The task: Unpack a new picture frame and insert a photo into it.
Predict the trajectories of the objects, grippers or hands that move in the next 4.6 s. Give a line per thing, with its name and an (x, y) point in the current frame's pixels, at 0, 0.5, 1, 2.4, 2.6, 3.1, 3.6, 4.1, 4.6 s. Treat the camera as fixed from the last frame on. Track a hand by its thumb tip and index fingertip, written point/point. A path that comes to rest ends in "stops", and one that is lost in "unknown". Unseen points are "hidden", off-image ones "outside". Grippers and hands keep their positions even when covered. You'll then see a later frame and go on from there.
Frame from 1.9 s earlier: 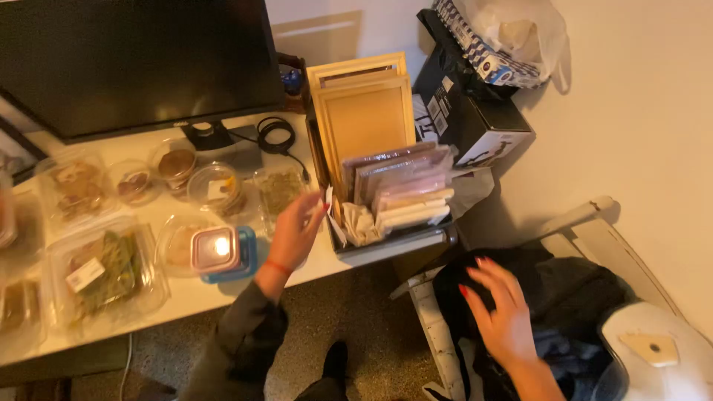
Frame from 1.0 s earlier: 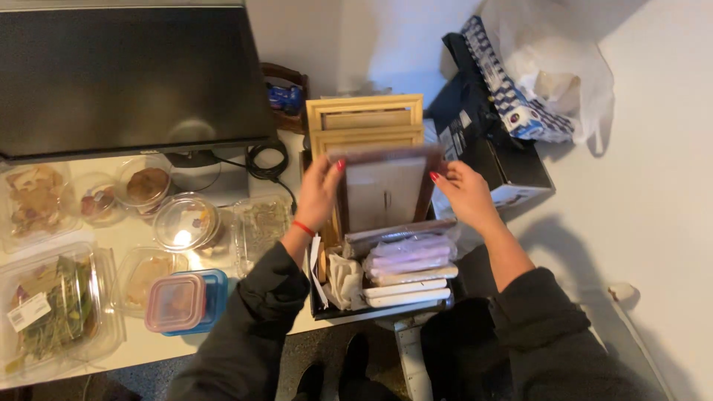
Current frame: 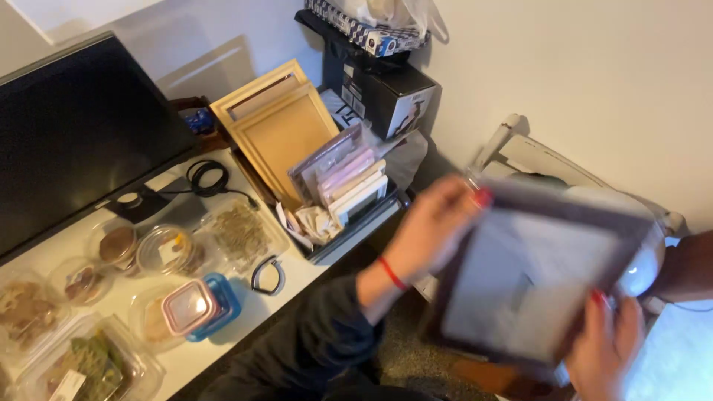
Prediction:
dark brown picture frame: (535, 276) outside outside outside outside outside outside outside outside
clear plastic sleeve: (537, 272) outside outside outside outside outside outside outside outside
left hand: (481, 204)/(480, 208) outside outside outside outside outside outside outside outside
right hand: (594, 299)/(596, 301) outside outside outside outside outside outside outside outside

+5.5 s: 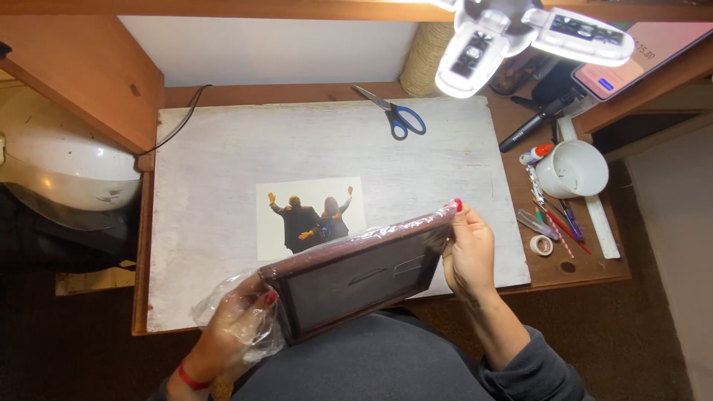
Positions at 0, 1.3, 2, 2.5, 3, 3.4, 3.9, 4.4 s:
dark brown picture frame: (362, 276) (428, 224) (441, 224) (395, 221) (337, 218) (327, 217) (322, 224) (345, 218)
clear plastic sleeve: (336, 285) (405, 229) (419, 235) (393, 239) (346, 233) (335, 228) (330, 235) (351, 229)
blue and black scissors: (393, 111) (393, 111) (393, 111) (393, 111) (393, 111) (395, 101) (390, 123) (414, 225)
left hand: (272, 300)/(285, 282) (373, 271)/(407, 266) (395, 281)/(421, 271) (338, 206)/(349, 193) (322, 243)/(316, 223) (318, 249)/(308, 226) (316, 254)/(301, 229) (341, 249)/(326, 224)
right hand: (458, 205)/(443, 211) (501, 250)/(508, 228) (517, 231)/(502, 221) (451, 164)/(435, 164) (398, 141)/(397, 124) (403, 125)/(402, 109) (402, 140)/(411, 109) (410, 249)/(418, 226)

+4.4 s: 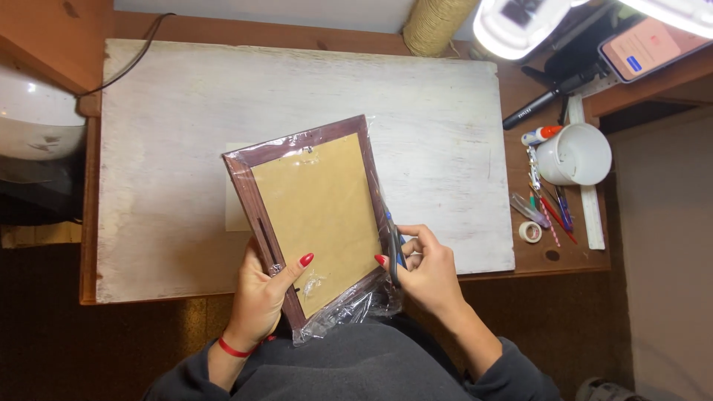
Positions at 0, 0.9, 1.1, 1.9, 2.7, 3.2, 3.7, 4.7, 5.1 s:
dark brown picture frame: (312, 221) (332, 229) (331, 230) (358, 239) (339, 224) (332, 221) (310, 201) (305, 178) (288, 172)
clear plastic sleeve: (317, 234) (337, 242) (337, 244) (359, 251) (344, 238) (337, 235) (320, 224) (323, 210) (309, 203)
blue and black scissors: (391, 232) (406, 227) (408, 225) (432, 210) (448, 187) (447, 194) (447, 194) (444, 195) (455, 218)
left hand: (304, 258)/(289, 225) (324, 265)/(313, 233) (324, 265)/(312, 232) (335, 274)/(327, 237) (319, 257)/(307, 223) (313, 255)/(298, 216) (274, 227)/(268, 197) (301, 225)/(283, 189) (293, 227)/(275, 194)
right hand: (383, 259)/(394, 231) (392, 255)/(406, 235) (391, 253)/(407, 230) (411, 234)/(428, 212) (448, 209)/(460, 187) (395, 145)/(393, 156) (393, 176)/(382, 188) (449, 227)/(455, 204) (447, 237)/(457, 207)

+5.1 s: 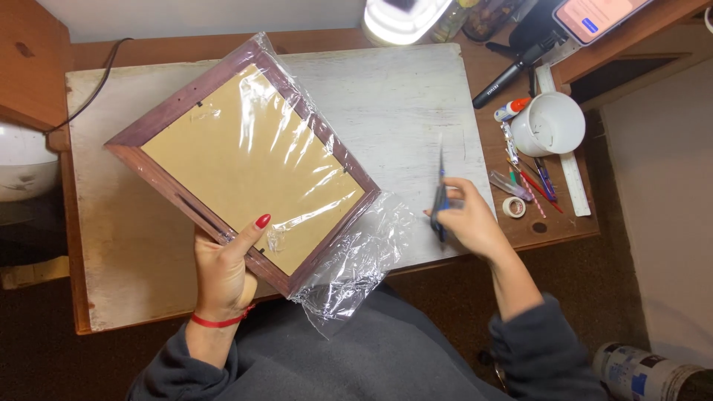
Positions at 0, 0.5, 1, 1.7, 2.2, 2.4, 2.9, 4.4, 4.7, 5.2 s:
dark brown picture frame: (252, 167) (261, 168) (259, 174) (262, 175) (264, 178) (264, 176) (278, 186) (392, 221) (415, 203) (395, 208)
clear plastic sleeve: (278, 197) (286, 195) (285, 202) (286, 201) (288, 203) (289, 202) (298, 208) (407, 211) (429, 187) (399, 193)
blue and black scissors: (440, 195) (419, 236) (425, 236) (426, 237) (427, 240) (426, 242) (418, 241) (492, 121) (460, 95) (400, 111)
left hand: (264, 224)/(242, 192) (263, 222)/(247, 194) (258, 225)/(246, 197) (265, 226)/(251, 199) (271, 231)/(255, 202) (275, 231)/(256, 202) (282, 237)/(264, 206) (299, 226)/(314, 192) (343, 226)/(354, 206) (351, 232)/(354, 226)
right hand: (436, 215)/(445, 182) (427, 274)/(431, 239) (436, 272)/(434, 234) (434, 274)/(438, 236) (434, 278)/(435, 237) (431, 277)/(434, 238) (424, 272)/(425, 236) (484, 160)/(453, 119) (461, 132)/(432, 101) (401, 141)/(392, 109)

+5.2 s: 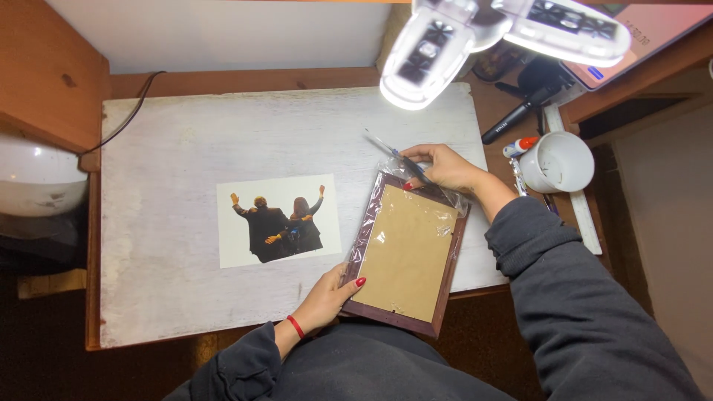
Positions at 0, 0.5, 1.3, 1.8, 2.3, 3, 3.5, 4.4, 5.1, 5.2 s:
dark brown picture frame: (405, 254) (404, 258) (415, 262) (415, 262) (415, 262) (415, 262) (415, 262) (415, 262) (420, 260) (421, 257)
clear plastic sleeve: (409, 239) (407, 240) (414, 239) (417, 240) (419, 240) (417, 246) (420, 249) (402, 234) (413, 233) (413, 231)
blue and black scissors: (405, 163) (456, 183) (391, 249) (391, 241) (376, 239) (373, 238) (388, 259) (478, 251) (489, 254) (489, 254)
left hand: (362, 280)/(366, 272) (361, 273)/(346, 293) (373, 179)/(376, 177) (376, 175)/(372, 179) (374, 179)/(370, 180) (375, 181)/(371, 185) (378, 177)/(374, 180) (360, 181)/(362, 190) (372, 184)/(370, 187) (373, 183)/(370, 187)
right hand: (409, 189)/(399, 157) (451, 187)/(447, 171) (404, 255)/(378, 254) (410, 242)/(376, 245) (384, 246)/(363, 237) (368, 243)/(360, 234) (393, 267)/(379, 258) (478, 260)/(489, 246) (452, 144)/(452, 149) (450, 144)/(455, 142)

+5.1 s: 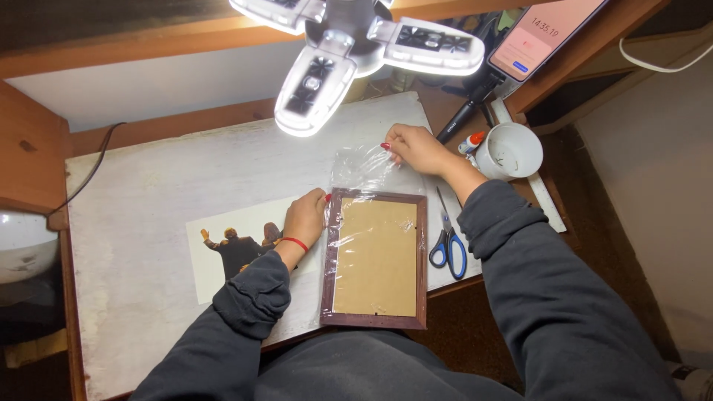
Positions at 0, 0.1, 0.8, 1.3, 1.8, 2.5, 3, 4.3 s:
dark brown picture frame: (377, 257) (377, 254) (375, 250) (375, 281) (357, 306) (254, 305) (242, 311) (345, 217)
clear plastic sleeve: (373, 234) (373, 233) (372, 230) (380, 265) (395, 302) (309, 279) (287, 294) (113, 323)
left hand: (324, 197)/(324, 200) (325, 196)/(324, 200) (322, 198)/(320, 202) (355, 304)/(351, 239) (381, 279)/(401, 272) (193, 292)/(193, 282) (172, 301)/(169, 290) outside
right hand: (388, 144)/(390, 148) (386, 145)/(392, 141) (376, 157)/(381, 159) (435, 231)/(434, 231) outside/(433, 400) (410, 295)/(400, 275) (408, 243)/(374, 256) (417, 216)/(402, 202)

